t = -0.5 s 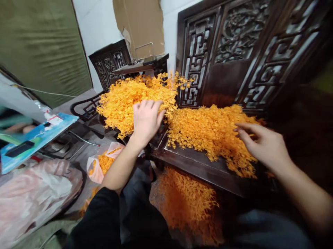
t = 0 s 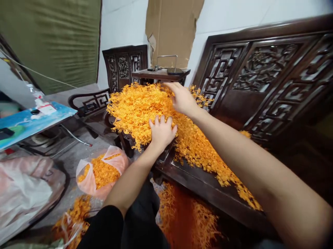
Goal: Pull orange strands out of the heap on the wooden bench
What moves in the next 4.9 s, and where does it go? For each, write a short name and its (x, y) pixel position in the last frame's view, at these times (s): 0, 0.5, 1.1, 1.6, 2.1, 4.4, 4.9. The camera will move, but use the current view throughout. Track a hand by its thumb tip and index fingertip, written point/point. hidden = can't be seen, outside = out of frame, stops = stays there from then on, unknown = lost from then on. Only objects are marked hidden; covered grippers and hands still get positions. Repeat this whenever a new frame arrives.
orange branching plastic sprig: hidden hidden hidden hidden (161, 60) (216, 159) (257, 190)
left hand: (176, 125)/(171, 117) (175, 123)/(169, 119) (176, 123)/(170, 118) (175, 123)/(169, 119) (175, 123)/(169, 120) (171, 98)/(165, 92) (166, 102)/(162, 101)
right hand: (171, 98)/(163, 85) (163, 116)/(168, 112) (174, 76)/(171, 64) (151, 101)/(158, 99) (165, 48)/(172, 55) (228, 175)/(228, 178) unknown

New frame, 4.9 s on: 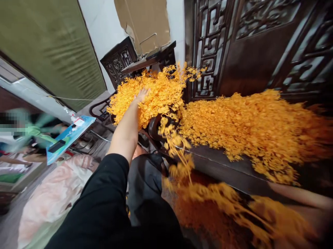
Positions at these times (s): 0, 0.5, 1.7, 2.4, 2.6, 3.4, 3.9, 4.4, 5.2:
orange branching plastic sprig: (212, 155) (273, 195) (200, 151) (208, 144) (213, 144) (212, 163) (207, 148) (204, 146) (209, 153)

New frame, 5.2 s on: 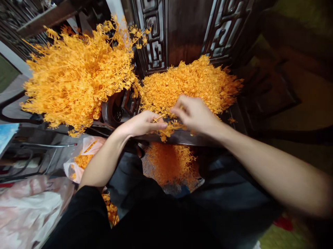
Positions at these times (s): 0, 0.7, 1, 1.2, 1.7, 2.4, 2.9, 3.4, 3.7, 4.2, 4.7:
orange branching plastic sprig: (168, 128) (165, 119) (162, 120) (162, 130) (168, 125) (160, 126) (166, 132) (159, 135) (155, 133) stops
left hand: (170, 130)/(159, 133) (166, 132)/(170, 122) (167, 127)/(161, 133) (166, 130)/(159, 134) (169, 131)/(160, 137) (160, 116)/(161, 125) (168, 120)/(168, 136) (166, 126)/(160, 131) (158, 133)/(159, 136) (160, 124)/(159, 131) (157, 121)/(156, 128)
right hand: (179, 102)/(185, 105) (175, 102)/(181, 112) (204, 72)/(200, 85) (199, 78)/(194, 75) (174, 101)/(182, 110) (171, 124)/(172, 127) (169, 122)/(167, 124) (175, 112)/(172, 113) (195, 90)/(194, 94) (170, 108)/(176, 115) (169, 106)/(170, 118)

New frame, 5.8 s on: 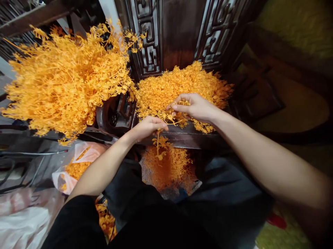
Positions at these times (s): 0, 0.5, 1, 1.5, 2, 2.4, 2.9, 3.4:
orange branching plastic sprig: (161, 135) (167, 140) (168, 141) (181, 132) (167, 132) (171, 133) (164, 137) (163, 135)
left hand: (168, 126)/(168, 131) (175, 134)/(171, 140) (171, 123)/(170, 128) (175, 138)/(183, 129) (165, 113)/(161, 118) (170, 120)/(164, 119) (169, 135)/(156, 128) (171, 135)/(159, 129)
right hand: (168, 107)/(172, 109) (212, 70)/(211, 77) (227, 57)/(209, 67) (173, 114)/(168, 117) (167, 144)/(161, 141) (170, 116)/(168, 118) (199, 91)/(204, 88) (165, 107)/(173, 119)

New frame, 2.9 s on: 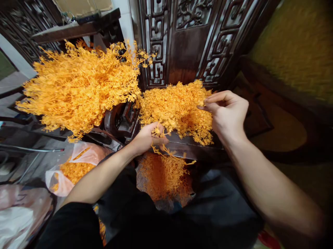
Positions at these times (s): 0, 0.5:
right hand: (199, 106)/(204, 105) (169, 117)/(175, 128)

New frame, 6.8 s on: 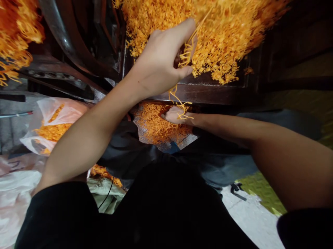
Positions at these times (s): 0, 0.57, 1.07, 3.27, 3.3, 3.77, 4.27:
orange branching plastic sprig: (182, 76) (179, 76) (179, 56) (202, 75) (202, 75) (195, 63) (199, 57)
left hand: (187, 68)/(185, 60) (195, 60)/(181, 58) (195, 47)/(182, 44) (239, 49)/(213, 62) (237, 48)/(212, 61) (227, 34)/(205, 51) (223, 26)/(204, 45)
right hand: (166, 118)/(166, 120) (168, 124)/(169, 123) unknown

